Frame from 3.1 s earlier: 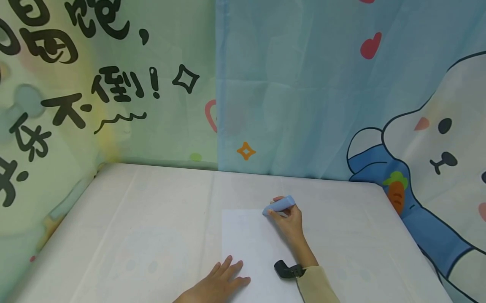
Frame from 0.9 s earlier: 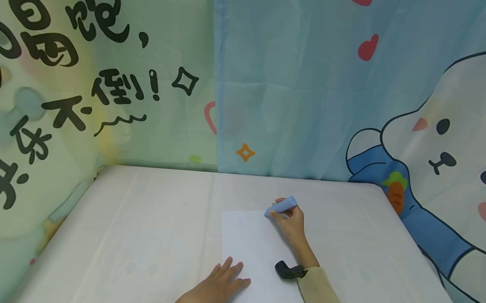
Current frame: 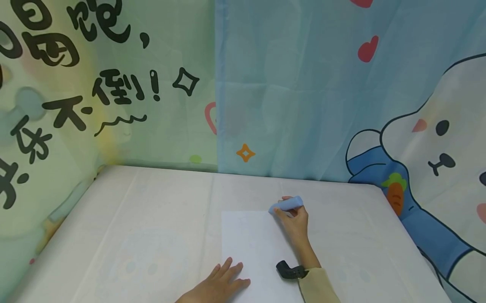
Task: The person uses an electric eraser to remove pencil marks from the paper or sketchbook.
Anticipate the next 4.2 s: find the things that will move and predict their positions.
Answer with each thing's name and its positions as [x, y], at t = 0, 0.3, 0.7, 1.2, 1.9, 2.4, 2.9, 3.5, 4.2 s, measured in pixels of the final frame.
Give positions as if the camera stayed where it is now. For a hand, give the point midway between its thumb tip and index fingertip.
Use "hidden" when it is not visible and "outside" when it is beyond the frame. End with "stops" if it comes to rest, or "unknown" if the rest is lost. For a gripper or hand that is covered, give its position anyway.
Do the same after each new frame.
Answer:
light blue electric eraser: [286, 205] [285, 205] [276, 204] [275, 205] stops
right hand: [292, 200] [291, 200] [283, 201] stops

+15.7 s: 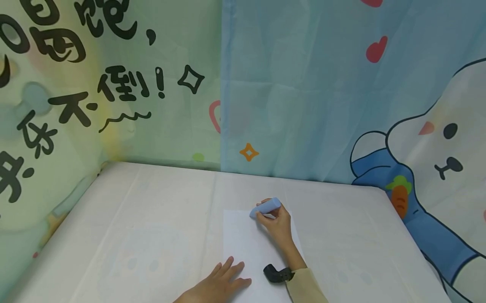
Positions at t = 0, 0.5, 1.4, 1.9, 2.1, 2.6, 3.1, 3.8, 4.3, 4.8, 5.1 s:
light blue electric eraser: [266, 207] [259, 208] stops
right hand: [274, 205] [268, 206] [268, 206] [270, 206] [270, 206] [270, 206] [266, 206] [264, 207] [265, 206] stops

